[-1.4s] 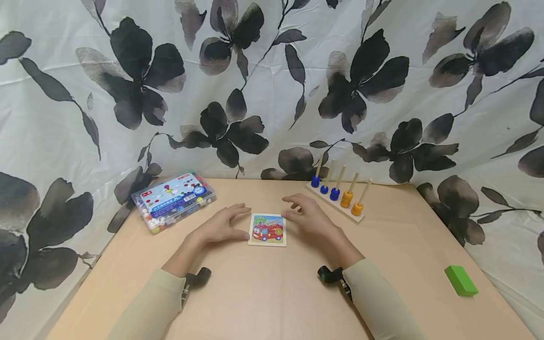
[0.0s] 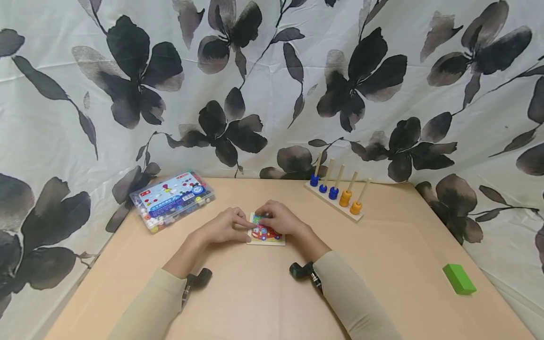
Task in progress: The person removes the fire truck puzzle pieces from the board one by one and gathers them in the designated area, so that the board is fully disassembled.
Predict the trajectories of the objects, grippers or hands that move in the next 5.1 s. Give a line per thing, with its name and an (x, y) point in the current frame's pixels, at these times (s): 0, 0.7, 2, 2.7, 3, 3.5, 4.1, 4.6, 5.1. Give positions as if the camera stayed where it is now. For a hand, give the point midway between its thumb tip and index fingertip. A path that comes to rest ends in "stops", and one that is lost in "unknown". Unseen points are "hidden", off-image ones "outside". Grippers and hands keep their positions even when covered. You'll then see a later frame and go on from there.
green and blue puzzle piece: (256, 219) (256, 218) (257, 217) (257, 216) (259, 215) (271, 211) (289, 210) (295, 211) (294, 215)
right hand: (255, 218) (253, 220) (253, 219) (256, 214) (258, 212) (271, 208) (288, 206) (293, 208) (294, 211)

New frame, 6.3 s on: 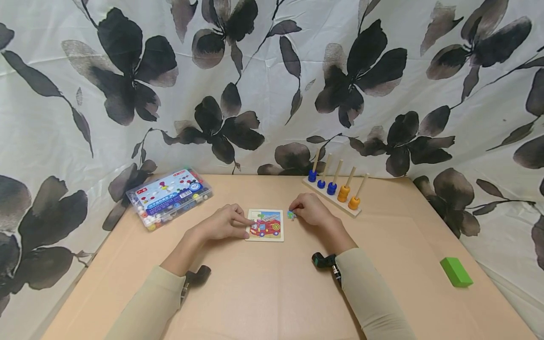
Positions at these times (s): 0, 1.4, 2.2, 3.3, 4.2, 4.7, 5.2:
right hand: (291, 211) (285, 204) (269, 209) (261, 216) stops

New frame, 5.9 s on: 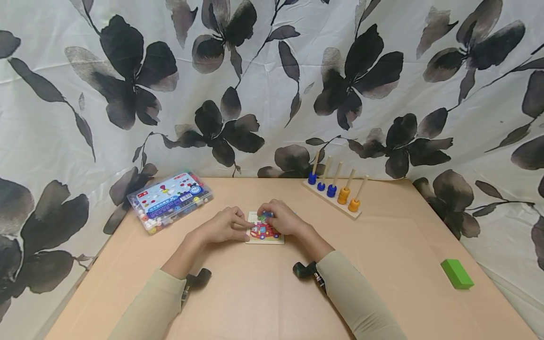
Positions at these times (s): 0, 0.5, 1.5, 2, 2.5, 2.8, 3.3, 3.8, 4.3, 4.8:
blue and lime puzzle piece: (264, 217) (264, 217) (271, 213) (279, 210) (289, 210) (294, 209) (301, 212) (304, 215) stops
right hand: (260, 219) (261, 216) (270, 210) (278, 207) (289, 206) (294, 205) (301, 209) (303, 213) stops

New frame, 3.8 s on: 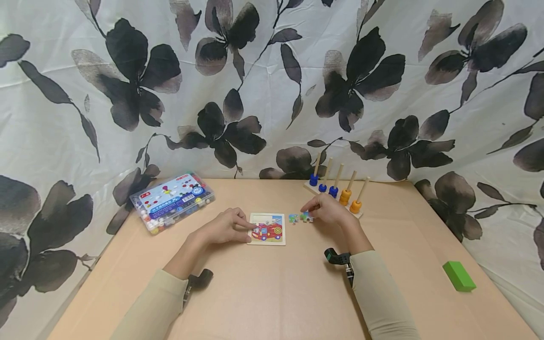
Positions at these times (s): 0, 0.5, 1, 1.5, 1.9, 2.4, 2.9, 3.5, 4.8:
right hand: (304, 214) (305, 215) (306, 216) (305, 216) (305, 216) (305, 215) (302, 206) (293, 201) (273, 217)

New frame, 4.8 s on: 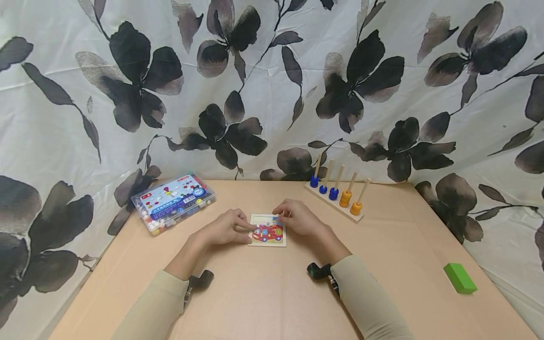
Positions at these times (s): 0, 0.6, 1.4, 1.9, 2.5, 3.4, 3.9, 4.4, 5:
blue and red puzzle piece: (278, 220) (277, 220) (278, 221) (278, 221) (279, 221) (278, 221) (280, 219) (286, 214) (293, 211)
right hand: (274, 218) (271, 222) (271, 226) (272, 226) (271, 226) (274, 223) (276, 220) (283, 216) (292, 210)

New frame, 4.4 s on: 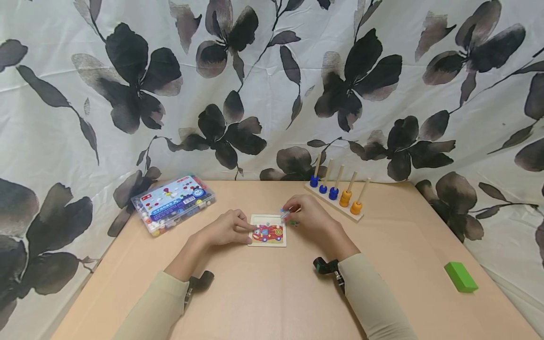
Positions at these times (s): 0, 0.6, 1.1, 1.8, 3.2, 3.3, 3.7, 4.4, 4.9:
blue and red puzzle piece: (286, 214) (293, 211) (300, 208) (312, 211) (324, 219) stops
right hand: (282, 216) (291, 210) (298, 208) (312, 211) (323, 220) stops

